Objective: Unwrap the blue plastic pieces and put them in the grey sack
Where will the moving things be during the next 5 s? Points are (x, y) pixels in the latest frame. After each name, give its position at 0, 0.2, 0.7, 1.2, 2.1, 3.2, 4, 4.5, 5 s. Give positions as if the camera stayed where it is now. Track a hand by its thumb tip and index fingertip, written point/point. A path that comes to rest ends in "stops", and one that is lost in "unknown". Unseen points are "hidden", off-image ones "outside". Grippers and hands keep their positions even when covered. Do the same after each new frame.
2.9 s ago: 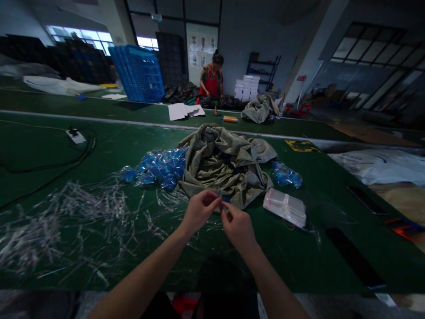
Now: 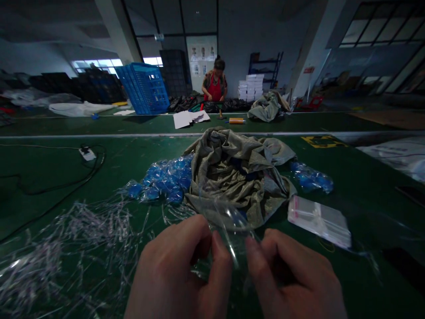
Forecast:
small clear plastic bag: (226, 222) (230, 208) (234, 217) (223, 215) (225, 208) (225, 208) (226, 210) (232, 210) (223, 212)
left hand: (217, 235)/(209, 265) (216, 220)/(212, 236) (229, 210)/(236, 208) (215, 207)/(216, 207) (228, 207)/(226, 209) (224, 210)/(225, 209) (227, 208)/(225, 211) (235, 213)/(234, 214) (209, 194)/(207, 186)
right hand: (249, 240)/(263, 277) (249, 233)/(261, 261) (242, 223)/(252, 236) (254, 252)/(241, 227) unknown

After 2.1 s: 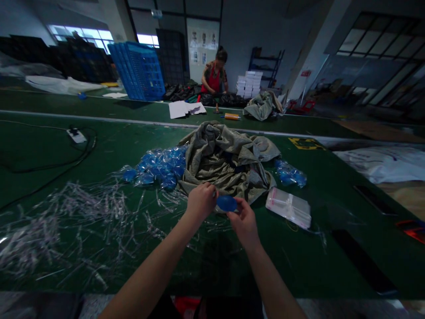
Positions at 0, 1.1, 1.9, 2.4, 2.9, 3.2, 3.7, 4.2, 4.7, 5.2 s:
blue plastic disc: hidden (224, 201) (221, 202) (224, 200) (222, 200) (222, 201) (220, 198) (212, 191) (213, 201) (214, 199)
small clear plastic bag: (214, 192) (214, 192) (214, 194) (219, 194) (212, 195) (213, 201) (218, 200) (212, 194) (212, 202) (215, 199)
left hand: (216, 192)/(215, 193) (213, 193)/(214, 193) (215, 192)/(213, 195) (221, 196)/(221, 197) (201, 179)/(200, 173) (205, 191)/(211, 188) (213, 200)/(213, 193) (208, 195)/(209, 192) (203, 189)/(205, 186) (206, 193)/(208, 192)

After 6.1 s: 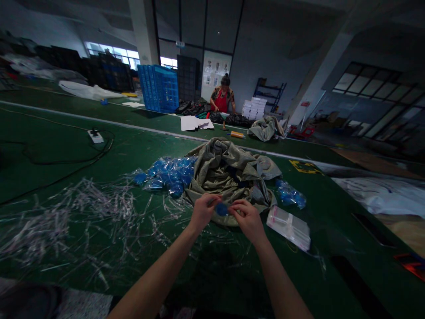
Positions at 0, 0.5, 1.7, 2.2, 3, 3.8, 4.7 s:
blue plastic disc: (222, 209) (218, 214) (216, 223) (220, 226) (221, 223) (218, 221) (217, 218)
small clear plastic bag: (223, 209) (222, 213) (219, 217) (222, 223) (220, 220) (218, 220) (216, 218)
left hand: (220, 201)/(222, 201) (219, 201)/(220, 202) (213, 206)/(211, 202) (231, 211)/(233, 211) (202, 186)/(203, 187) (213, 207)/(213, 207) (211, 207)/(206, 215)

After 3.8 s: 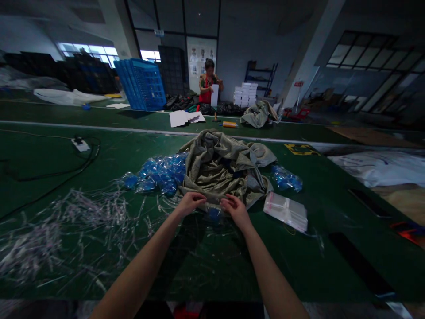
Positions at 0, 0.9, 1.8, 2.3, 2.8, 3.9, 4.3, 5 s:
blue plastic disc: (213, 214) (211, 212) (213, 213) (211, 211) (197, 183) hidden hidden hidden
small clear plastic bag: (212, 213) (211, 212) (213, 214) (211, 211) (195, 183) hidden hidden hidden
blue plastic disc: hidden hidden hidden hidden hidden (240, 171) (222, 192) (218, 192)
small clear plastic bag: hidden hidden hidden hidden hidden (286, 207) (286, 207) (230, 210)
left hand: (207, 200)/(207, 201) (204, 201)/(200, 210) (206, 216)/(203, 222) (207, 212)/(206, 213) (192, 184)/(190, 185) (238, 175)/(239, 169) (220, 195)/(223, 188) (226, 205)/(224, 207)
right hand: (224, 203)/(224, 197) (224, 204)/(222, 200) (221, 214)/(223, 206) (218, 212)/(218, 210) (227, 210)/(227, 207) (278, 216)/(277, 210) (275, 214)/(274, 214) (241, 223)/(238, 210)

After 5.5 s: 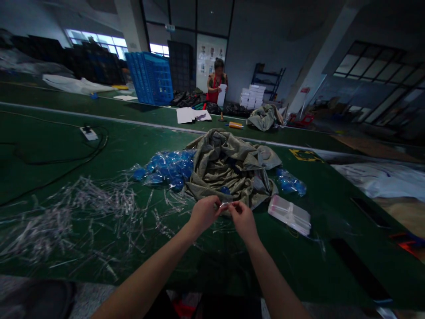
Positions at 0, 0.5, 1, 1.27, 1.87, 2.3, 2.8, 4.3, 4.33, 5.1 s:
blue plastic disc: (225, 191) (225, 191) (225, 191) (225, 191) (225, 191) (225, 191) (227, 186) (218, 198) (218, 198) (214, 197)
small clear plastic bag: (224, 207) (222, 210) (218, 209) (219, 208) (217, 202) (212, 210) (206, 196) (212, 195) (212, 194) (208, 198)
left hand: (225, 206)/(220, 208) (220, 212)/(218, 209) (214, 205)/(213, 209) (211, 203)/(210, 209) (213, 203)/(210, 211) (205, 195)/(202, 202) (201, 194)/(198, 198) (219, 203)/(215, 206) (219, 204)/(215, 206) (207, 197)/(209, 194)
right hand: (229, 203)/(229, 207) (225, 206)/(228, 207) (220, 207)/(222, 209) (226, 207)/(227, 214) (229, 208)/(233, 218) (221, 211)/(224, 226) (225, 188)/(230, 189) (218, 203)/(215, 201) (218, 203)/(215, 201) (217, 204)/(215, 196)

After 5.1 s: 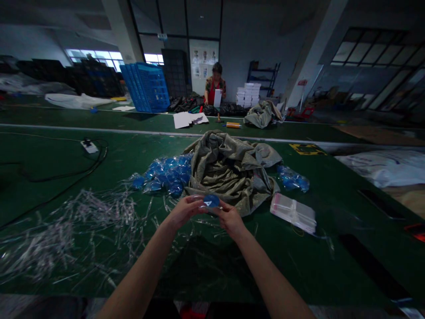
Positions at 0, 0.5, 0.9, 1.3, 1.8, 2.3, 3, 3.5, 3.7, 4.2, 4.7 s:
blue plastic disc: (211, 201) (208, 207) (209, 203) (206, 205) (197, 197) (203, 199) (211, 212) (213, 204) (213, 212) (212, 219) (217, 214)
small clear plastic bag: (205, 202) (202, 207) (204, 202) (203, 206) (202, 196) (201, 205) (211, 213) (215, 205) (215, 209) (213, 212) (218, 218)
left hand: (203, 201)/(206, 198) (204, 205)/(205, 203) (205, 208)/(206, 204) (207, 210)/(208, 204) (195, 200)/(199, 198) (192, 203)/(193, 197) (204, 199)/(208, 196) (211, 198)/(210, 196) (213, 198)/(213, 198) (206, 201)/(203, 203) (217, 206)/(218, 199)
right hand: (213, 208)/(212, 199) (212, 209)/(212, 202) (214, 205)/(212, 207) (212, 204)/(211, 209) (213, 202)/(213, 202) (211, 195)/(211, 199) (218, 204)/(218, 208) (227, 205)/(225, 207) (225, 206)/(224, 207) (224, 203)/(223, 204) (220, 203)/(218, 201)

